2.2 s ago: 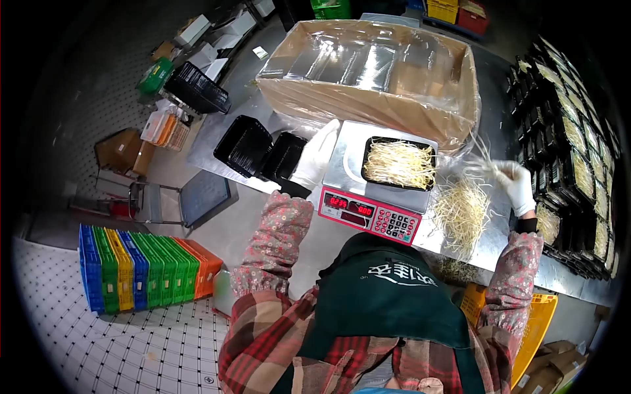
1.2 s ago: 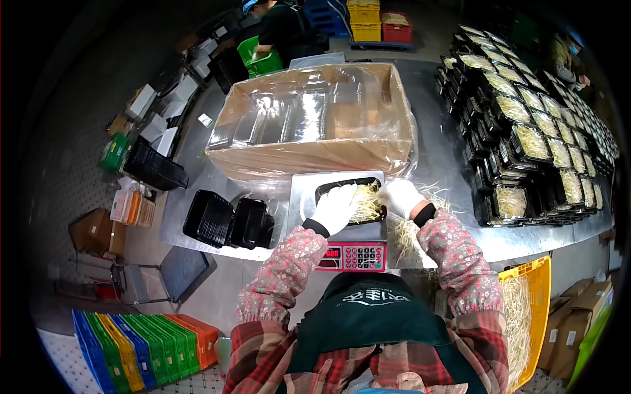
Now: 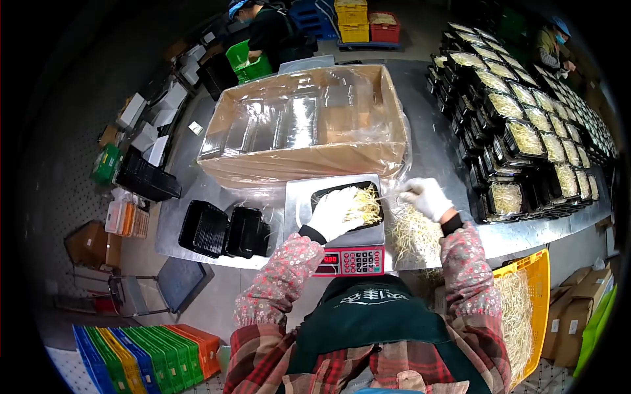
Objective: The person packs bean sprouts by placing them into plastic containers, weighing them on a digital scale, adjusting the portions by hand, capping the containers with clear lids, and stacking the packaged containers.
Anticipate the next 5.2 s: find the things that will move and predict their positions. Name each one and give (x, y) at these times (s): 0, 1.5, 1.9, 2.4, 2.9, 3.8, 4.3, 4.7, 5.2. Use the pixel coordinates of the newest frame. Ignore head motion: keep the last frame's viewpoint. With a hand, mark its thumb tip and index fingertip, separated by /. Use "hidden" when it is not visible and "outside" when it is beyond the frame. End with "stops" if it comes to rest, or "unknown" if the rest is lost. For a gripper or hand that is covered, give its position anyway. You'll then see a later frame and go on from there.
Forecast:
black plastic tray of bean sprouts: (347, 206) (347, 206) (347, 206) (349, 207) (346, 210) (343, 202) (346, 206) (396, 214) (516, 192)
clear plastic lid: hidden (339, 125) (319, 204) (348, 206) (345, 209) (343, 201) (345, 205) (397, 214) (518, 190)
left hand: (360, 223)/(357, 200) (282, 207)/(280, 197) (272, 181)/(286, 171) (319, 197)/(315, 194) (316, 204)/(317, 191) (321, 224)/(330, 228) (306, 227)/(314, 227) (256, 237)/(253, 236) (250, 236)/(243, 233)
right hand: (404, 195)/(401, 191) (346, 123)/(346, 122) (369, 215)/(347, 203) (376, 187)/(373, 178) (363, 184)/(362, 185) (368, 193)/(380, 194) (341, 186)/(343, 170) (416, 212)/(411, 207) (518, 201)/(518, 202)

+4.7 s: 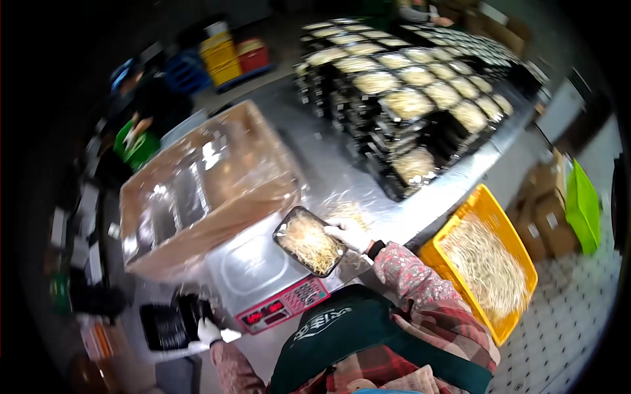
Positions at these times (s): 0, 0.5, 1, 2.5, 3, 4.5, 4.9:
black plastic tray of bean sprouts: (310, 241) (423, 155) stops
clear plastic lid: (310, 240) (424, 153) stops
black plastic tray: (192, 314) (193, 315) (166, 291) (373, 202) stops
left hand: (205, 317)/(202, 317) (200, 318)/(193, 317) (178, 298)/(172, 299) (471, 230)/(473, 227) (484, 222)/(487, 216) (486, 213)/(487, 205) (482, 220)/(482, 206)
right hand: (326, 230)/(320, 227) (429, 162)/(430, 163) (411, 239)/(409, 234) (506, 282)/(519, 274) (528, 262)/(536, 241) (530, 258)/(532, 257) (505, 242)/(508, 237)

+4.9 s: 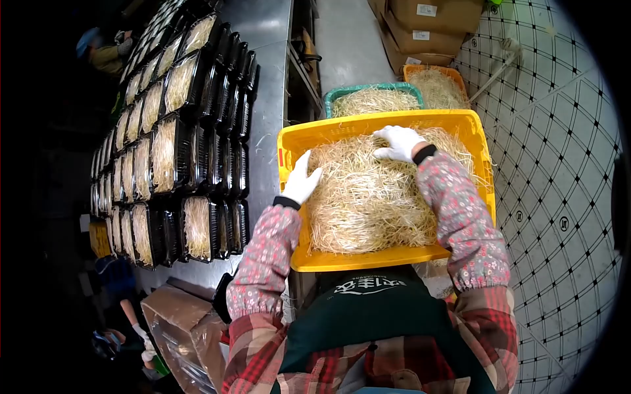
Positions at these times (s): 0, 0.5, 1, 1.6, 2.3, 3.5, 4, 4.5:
black plastic tray: (224, 295) (224, 295) (224, 295) (224, 295) (224, 295) (231, 290) (226, 294) (225, 354)
bunch of bean sprouts: hidden hidden hidden (368, 207) (363, 209) (352, 210) (343, 201) (232, 348)
left hand: (321, 170)/(306, 150) (348, 258)/(338, 213) (340, 236)/(339, 215) (354, 220)/(353, 165) (351, 229)/(332, 193) (219, 304)/(219, 310) (215, 319)/(215, 317) (229, 368)/(213, 368)
right hand: (376, 153)/(377, 132) (380, 247)/(369, 207) (400, 186)/(392, 172) (387, 216)/(377, 166) (380, 195)/(367, 172) (363, 222)/(352, 182) (357, 214)/(343, 174) (231, 360)/(219, 356)

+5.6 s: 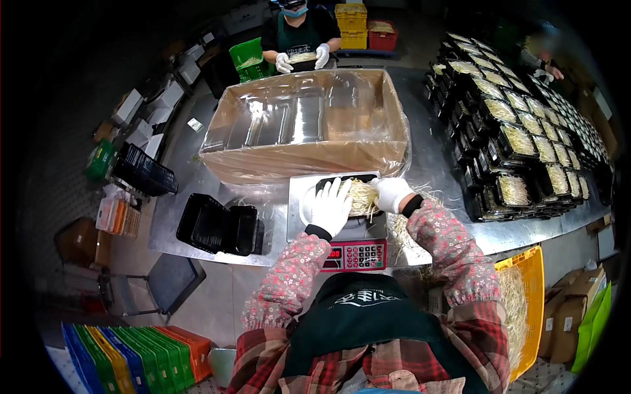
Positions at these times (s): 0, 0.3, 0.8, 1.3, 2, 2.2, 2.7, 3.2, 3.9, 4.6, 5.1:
left hand: (348, 200)/(347, 182) (347, 201)/(344, 181) (324, 184)/(317, 167) (344, 201)/(339, 185) (355, 200)/(351, 182) (357, 198)/(353, 182) (350, 199)/(347, 178) (344, 200)/(339, 185) (332, 191)/(327, 172) (324, 190)/(318, 172) (361, 204)/(355, 181)
right hand: (379, 194)/(379, 189) (416, 185)/(418, 182) (366, 194)/(382, 162) (392, 163)/(395, 166) (367, 213)/(368, 174) (381, 206)/(382, 199) (432, 189)/(435, 189) (420, 211)/(427, 197) (346, 200)/(339, 181) (411, 203)/(411, 169) (380, 196)/(381, 192)

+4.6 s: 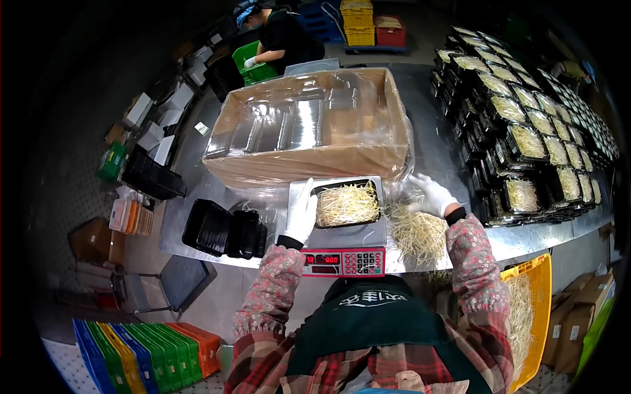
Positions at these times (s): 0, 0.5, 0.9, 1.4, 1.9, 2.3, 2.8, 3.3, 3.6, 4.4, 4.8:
black plastic tray: (345, 204) (345, 204) (345, 204) (346, 203) (338, 206) (321, 216) (337, 201) stops
bunch of bean sprouts: (346, 205) (346, 205) (352, 202) (352, 202) (339, 205) (330, 214) (339, 199) (346, 206) (349, 209) (339, 204) (339, 204)
left hand: (318, 198)/(313, 180) (357, 212)/(352, 188) (351, 212)/(343, 182) (346, 218)/(333, 185) (349, 211)/(343, 201) (336, 229)/(322, 199) (337, 211)/(321, 176) (339, 204)/(336, 193) (341, 201)/(333, 190) (276, 232)/(270, 223) (263, 270)/(259, 264)
right hand: (410, 211)/(411, 175) (378, 204)/(379, 200) (385, 225)/(400, 189) (387, 193)/(396, 172) (328, 202)/(346, 185) (356, 199)/(353, 181) (386, 169)/(390, 152) (330, 204)/(337, 182) (339, 188)/(337, 175) (346, 116)/(346, 87) (344, 115)/(343, 85)

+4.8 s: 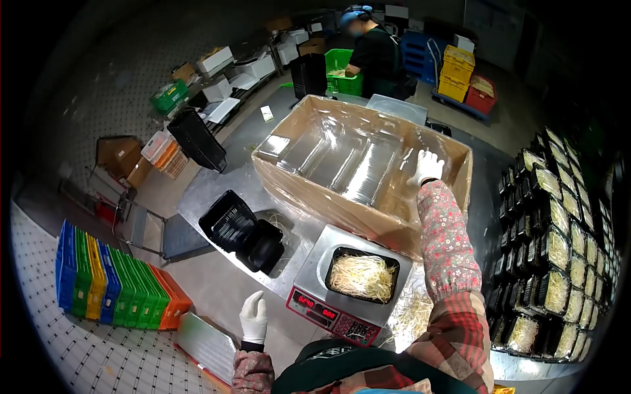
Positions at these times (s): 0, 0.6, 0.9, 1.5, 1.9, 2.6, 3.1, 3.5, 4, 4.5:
black plastic tray: (363, 276) (363, 276) (363, 276) (363, 276) (363, 276) (362, 278) (365, 272) (363, 277) (408, 324) (534, 334)
clear plastic lid: hidden (425, 191) (419, 203) (415, 198) (412, 218) (358, 284) (364, 275) (363, 280) (413, 330) (537, 336)
bunch of bean sprouts: (363, 276) (363, 276) (363, 276) (363, 276) (363, 276) (363, 279) (365, 272) (363, 277) (408, 324) (535, 334)
left hand: (262, 301)/(262, 292) (284, 298)/(285, 290) (286, 298)/(287, 291) (281, 304)/(283, 297) (260, 275)/(289, 266) (339, 276)/(343, 260) (340, 250)/(345, 246) (328, 284)/(328, 278) (380, 304)/(380, 296) (417, 298)/(424, 283)
right hand: (410, 182)/(423, 151) (422, 203)/(422, 179) (420, 231)/(416, 204) (414, 204)/(417, 200) (428, 203)/(424, 199) (399, 280)/(405, 263) (393, 261)/(393, 261) (388, 297)/(393, 297) (429, 337)/(439, 326) (530, 343)/(528, 348)

